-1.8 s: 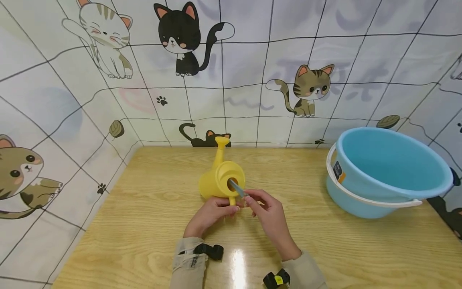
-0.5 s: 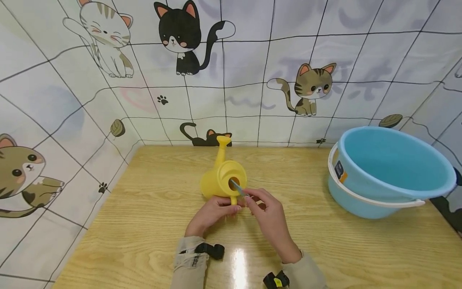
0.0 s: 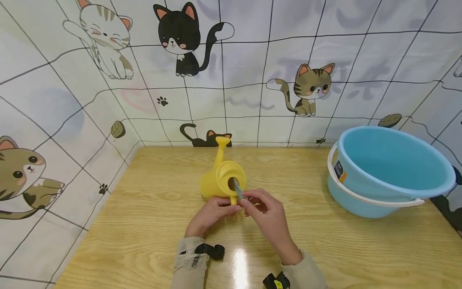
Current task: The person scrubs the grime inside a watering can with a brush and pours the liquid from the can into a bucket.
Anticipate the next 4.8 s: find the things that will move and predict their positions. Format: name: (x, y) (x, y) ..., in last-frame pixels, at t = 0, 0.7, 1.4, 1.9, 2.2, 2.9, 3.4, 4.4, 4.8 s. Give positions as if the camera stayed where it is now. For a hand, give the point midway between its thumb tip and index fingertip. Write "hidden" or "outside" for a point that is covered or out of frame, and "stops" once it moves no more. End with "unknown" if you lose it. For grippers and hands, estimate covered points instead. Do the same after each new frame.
right hand: (245, 199) (246, 199) (247, 201) (246, 201) (248, 196) (258, 189) (259, 187) stops

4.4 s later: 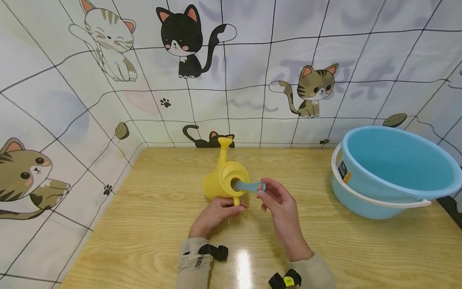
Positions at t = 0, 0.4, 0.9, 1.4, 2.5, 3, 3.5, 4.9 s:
blue scrub brush: (245, 186) (244, 187) (243, 189) (248, 187) (245, 190) (242, 190) (243, 190) (257, 184)
right hand: (264, 186) (264, 188) (260, 190) (268, 188) (267, 192) (258, 198) (258, 196) (279, 186)

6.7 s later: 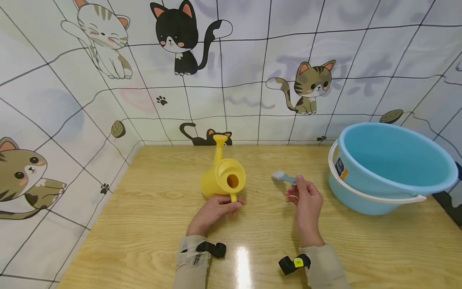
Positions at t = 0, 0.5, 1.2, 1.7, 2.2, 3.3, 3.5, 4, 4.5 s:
blue scrub brush: (288, 178) (281, 183) (282, 191) (283, 193) (284, 194) stops
left hand: (243, 207) (243, 206) (244, 205) (244, 205) (244, 205) (240, 207) (240, 206) (238, 206) (236, 199)
right hand: (300, 182) (296, 196) (292, 216) (295, 219) (298, 218) (339, 166) (376, 163) (459, 172) (438, 176)

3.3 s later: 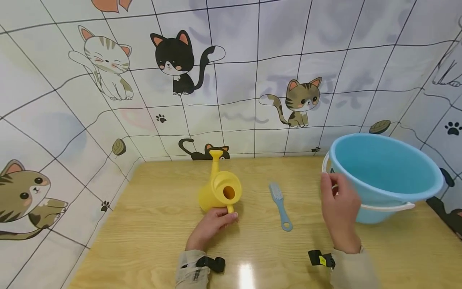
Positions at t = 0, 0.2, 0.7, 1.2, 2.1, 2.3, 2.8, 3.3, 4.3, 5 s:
yellow watering can: (219, 190) (218, 190) (217, 189) (218, 184) (215, 177) (216, 174) (218, 167) (236, 161) (268, 150) (283, 148)
light blue bucket with white handle: (380, 178) (380, 178) (380, 178) (377, 176) (364, 180) (362, 180) stops
left hand: (237, 217) (237, 217) (235, 217) (233, 209) (230, 198) (228, 200) (233, 186) (242, 170) (282, 164) (300, 165)
right hand: (328, 175) (361, 171) (439, 177) (423, 181) (418, 182) (414, 180) stops

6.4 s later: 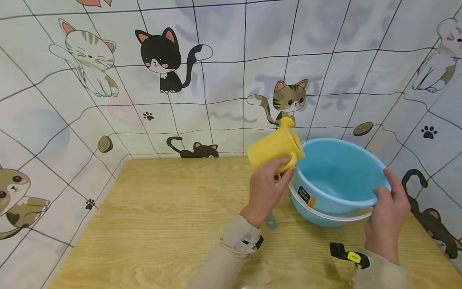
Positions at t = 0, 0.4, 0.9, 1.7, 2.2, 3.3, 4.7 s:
yellow watering can: (276, 149) (278, 147) (282, 144) (288, 142) (290, 141) (297, 141) (302, 143)
left hand: (295, 163) (298, 162) (302, 163) (305, 162) (305, 162) (309, 164) (312, 168)

